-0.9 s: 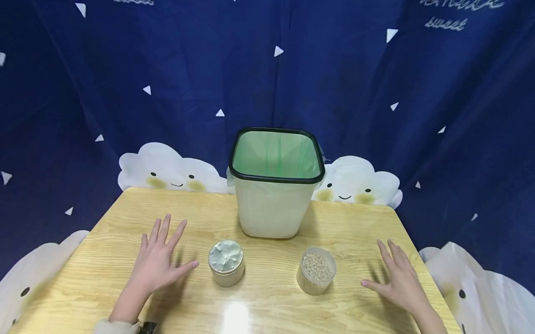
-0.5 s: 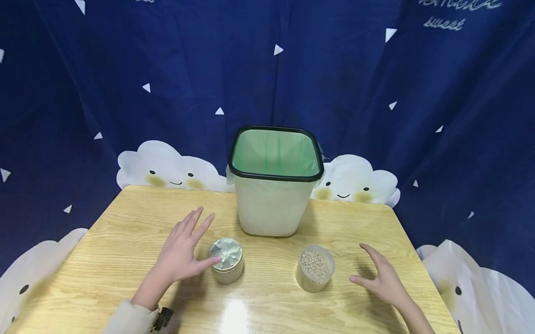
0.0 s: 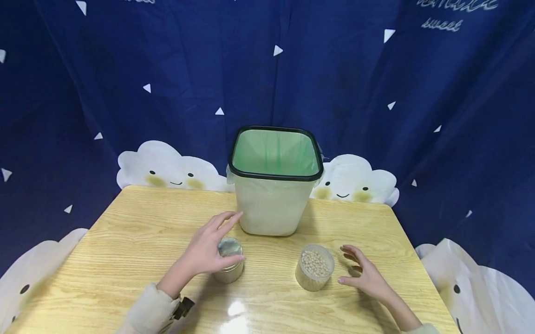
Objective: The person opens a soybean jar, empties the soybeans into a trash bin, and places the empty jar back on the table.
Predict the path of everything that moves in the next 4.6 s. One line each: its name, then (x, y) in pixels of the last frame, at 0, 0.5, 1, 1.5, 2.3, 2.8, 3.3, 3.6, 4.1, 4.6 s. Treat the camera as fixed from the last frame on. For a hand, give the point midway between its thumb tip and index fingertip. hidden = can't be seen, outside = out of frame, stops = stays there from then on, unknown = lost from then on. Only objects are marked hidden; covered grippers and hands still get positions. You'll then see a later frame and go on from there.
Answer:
clear plastic soybean jar: (314, 269) (314, 269) (314, 269) (314, 268) (319, 261) (317, 263) (313, 262) (311, 255) (314, 261) (314, 261)
clear round plastic lid: (317, 262) (317, 262) (316, 261) (315, 260) (313, 256) (309, 261) (306, 259) (302, 251) (307, 259) (306, 258)
left hand: (246, 233) (266, 233) (291, 243) (302, 246) (316, 259) (314, 262) (311, 259) (310, 251) (308, 259) (310, 257)
right hand: (342, 260) (327, 268) (321, 268) (315, 264) (319, 260) (315, 264) (313, 261) (313, 256) (313, 260) (313, 261)

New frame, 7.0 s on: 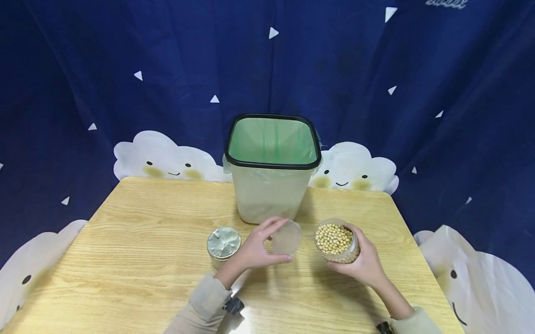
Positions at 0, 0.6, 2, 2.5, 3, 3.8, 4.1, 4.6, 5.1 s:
clear plastic soybean jar: (337, 242) (344, 241) (344, 240) (344, 240) (345, 239) (346, 237) (346, 236) (350, 224) (355, 198)
clear round plastic lid: (286, 238) (286, 251) (280, 260) stops
left hand: (293, 238) (293, 248) (287, 244) (284, 232) (274, 220) (244, 172) (238, 159) (239, 148) (241, 150)
right hand: (338, 244) (346, 243) (345, 241) (345, 241) (346, 240) (347, 239) (347, 237) (350, 225) (354, 199)

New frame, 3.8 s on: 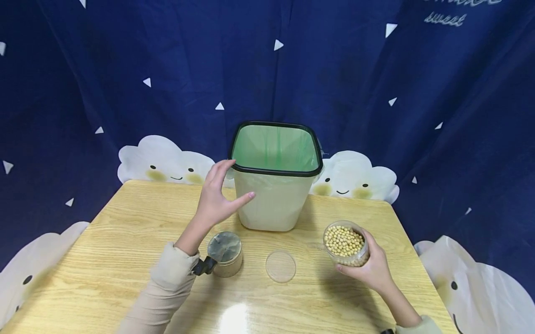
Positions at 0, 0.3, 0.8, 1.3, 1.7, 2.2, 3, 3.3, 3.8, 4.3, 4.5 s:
clear plastic soybean jar: (346, 244) (346, 243) (350, 231) (355, 205) (357, 184) (354, 153) (333, 133) (323, 126) (317, 123) (319, 116) (320, 116)
left hand: (247, 177) (241, 164) (242, 153) (244, 155) stops
right hand: (348, 246) (347, 244) (350, 232) (355, 206) (356, 183) (354, 152) (336, 133) (327, 128) (320, 125) (322, 118) (324, 118)

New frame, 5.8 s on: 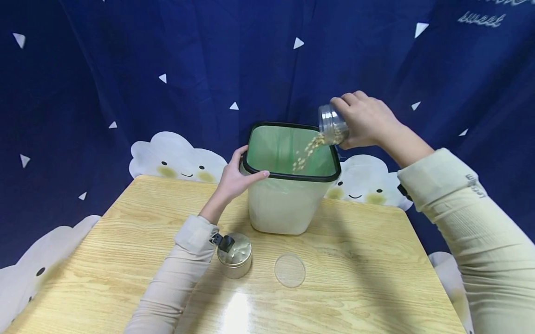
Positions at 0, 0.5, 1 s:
clear plastic soybean jar: (334, 124) (325, 131) (321, 136)
right hand: (338, 125) (330, 131) (324, 136)

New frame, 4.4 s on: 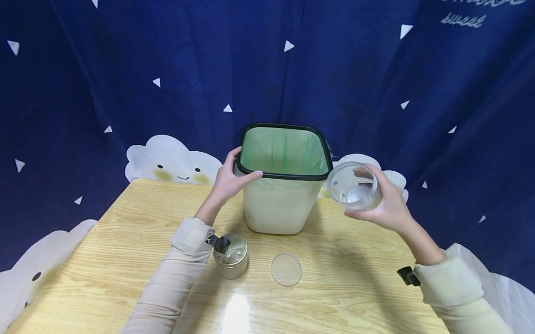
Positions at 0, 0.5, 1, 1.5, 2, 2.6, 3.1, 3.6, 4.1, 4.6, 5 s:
clear plastic soybean jar: (354, 187) (353, 208) (344, 228) (336, 245) (333, 252) (341, 256) stops
right hand: (355, 191) (354, 211) (344, 228) (337, 242) (334, 248) (343, 253) (348, 256) (357, 241) (335, 237) (302, 240) (277, 243)

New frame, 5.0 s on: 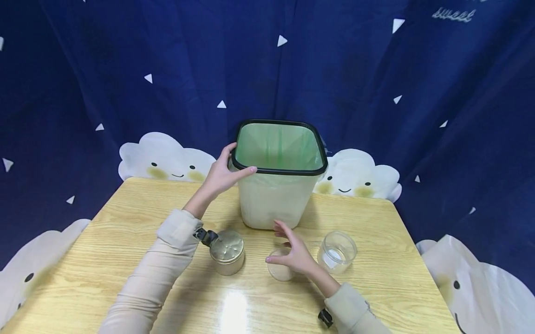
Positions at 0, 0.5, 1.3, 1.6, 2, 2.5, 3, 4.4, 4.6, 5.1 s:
left hand: (247, 155) (233, 161) (207, 191) (200, 203) (195, 221) (199, 227) (208, 229) (236, 251) stops
right hand: (273, 239) (255, 240) (241, 245) (237, 248) (232, 251) (228, 252) (232, 249) (238, 253) stops

